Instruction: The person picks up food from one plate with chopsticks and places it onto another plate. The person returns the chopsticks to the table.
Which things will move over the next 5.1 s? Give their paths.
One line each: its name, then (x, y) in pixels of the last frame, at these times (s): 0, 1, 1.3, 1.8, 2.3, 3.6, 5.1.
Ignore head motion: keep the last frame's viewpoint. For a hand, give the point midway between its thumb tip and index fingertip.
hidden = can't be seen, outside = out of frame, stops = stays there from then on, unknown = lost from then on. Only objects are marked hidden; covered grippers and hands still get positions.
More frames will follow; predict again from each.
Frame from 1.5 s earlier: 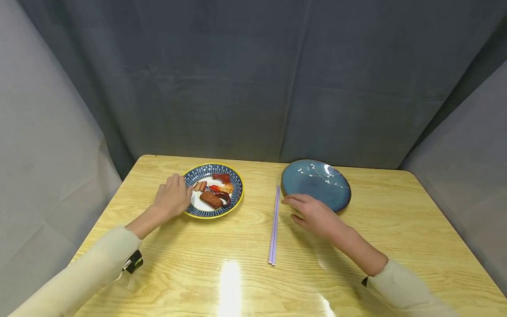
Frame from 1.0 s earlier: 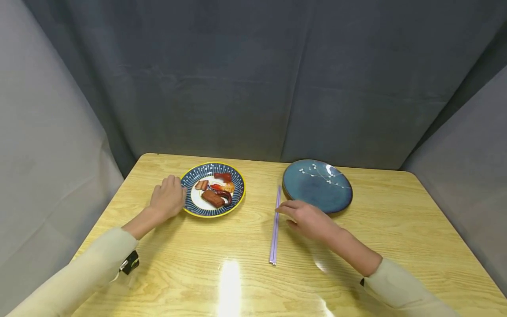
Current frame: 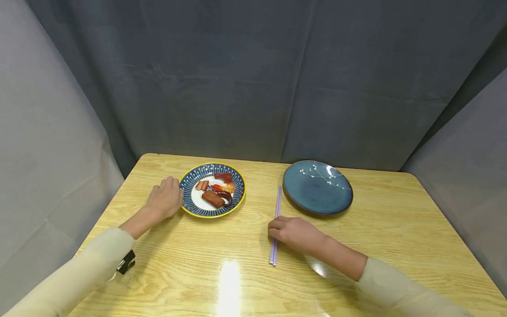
pair of purple chopsticks: (276, 226) (273, 227) (273, 227) (274, 227) (277, 226) (293, 207) (300, 202)
right hand: (280, 232) (279, 234) (279, 235) (279, 237) (283, 234) (299, 195) (305, 196)

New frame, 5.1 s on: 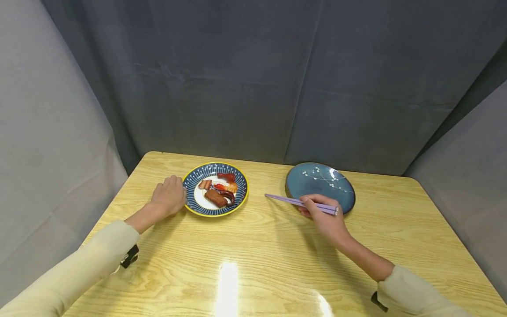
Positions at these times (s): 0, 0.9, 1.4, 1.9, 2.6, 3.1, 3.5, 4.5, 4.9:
pair of purple chopsticks: (302, 203) (303, 189) (292, 189) (283, 191) (275, 192) (268, 194) (264, 194) (272, 190) (285, 184)
curved dark red food piece: (230, 195) (230, 195) (230, 195) (230, 195) (230, 195) (230, 195) (230, 195) (235, 191) (247, 184)
right hand: (307, 198) (310, 183) (302, 182) (292, 184) (285, 184) (279, 186) (275, 186) (285, 180) (300, 174)

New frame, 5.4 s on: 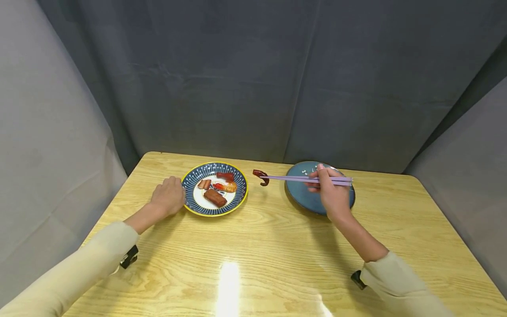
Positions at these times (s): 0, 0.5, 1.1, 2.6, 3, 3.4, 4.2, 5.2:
pair of purple chopsticks: (306, 180) (321, 181) (334, 186) (344, 188) (344, 183) (328, 182) (295, 185) (266, 187)
curved dark red food piece: (262, 176) (278, 178) (294, 183) (304, 186) stops
right hand: (320, 170) (335, 172) (348, 177) (355, 179) (354, 174) (339, 174) (307, 175) (280, 176)

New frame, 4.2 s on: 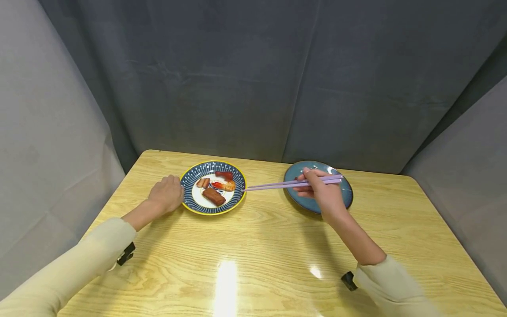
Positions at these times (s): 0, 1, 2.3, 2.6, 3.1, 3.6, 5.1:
pair of purple chopsticks: (294, 184) (265, 186) (249, 189) (250, 189) (254, 188) (261, 186) (305, 175)
brown chicken wing piece: (214, 196) (214, 196) (212, 196) (215, 195) (219, 195) (224, 193) (264, 176)
right hand: (306, 175) (279, 175) (261, 179) (264, 178) (268, 177) (276, 174) (321, 165)

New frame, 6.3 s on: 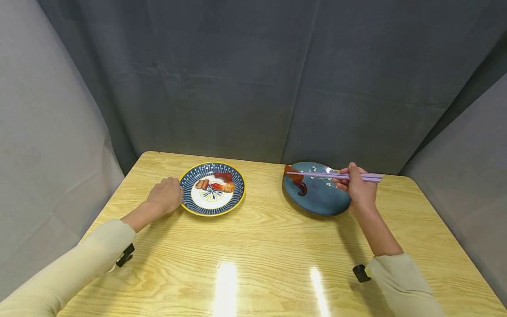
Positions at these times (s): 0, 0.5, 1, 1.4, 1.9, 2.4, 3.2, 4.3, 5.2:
pair of purple chopsticks: (334, 175) (342, 177) (344, 178) (345, 180) (347, 183) (349, 183) (352, 182) (322, 177) (292, 177)
brown chicken wing piece: (294, 173) (301, 175) (303, 176) (305, 176) (306, 178) (307, 178) (311, 179) stops
right hand: (350, 167) (356, 169) (358, 169) (360, 172) (361, 175) (363, 174) (366, 174) (333, 169) (302, 168)

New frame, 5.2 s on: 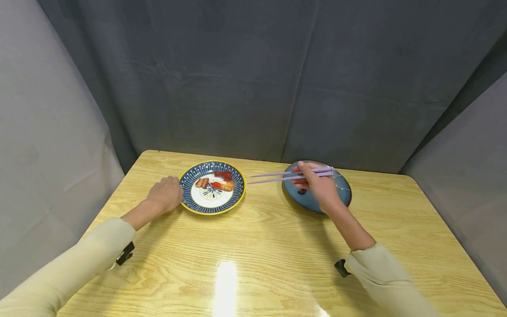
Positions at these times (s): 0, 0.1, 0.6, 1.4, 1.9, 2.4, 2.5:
pair of purple chopsticks: (292, 175) (288, 176) (277, 177) (265, 177) (259, 177) (256, 176) (255, 175)
right hand: (302, 167) (299, 167) (286, 166) (273, 168) (267, 168) (263, 167) (261, 166)

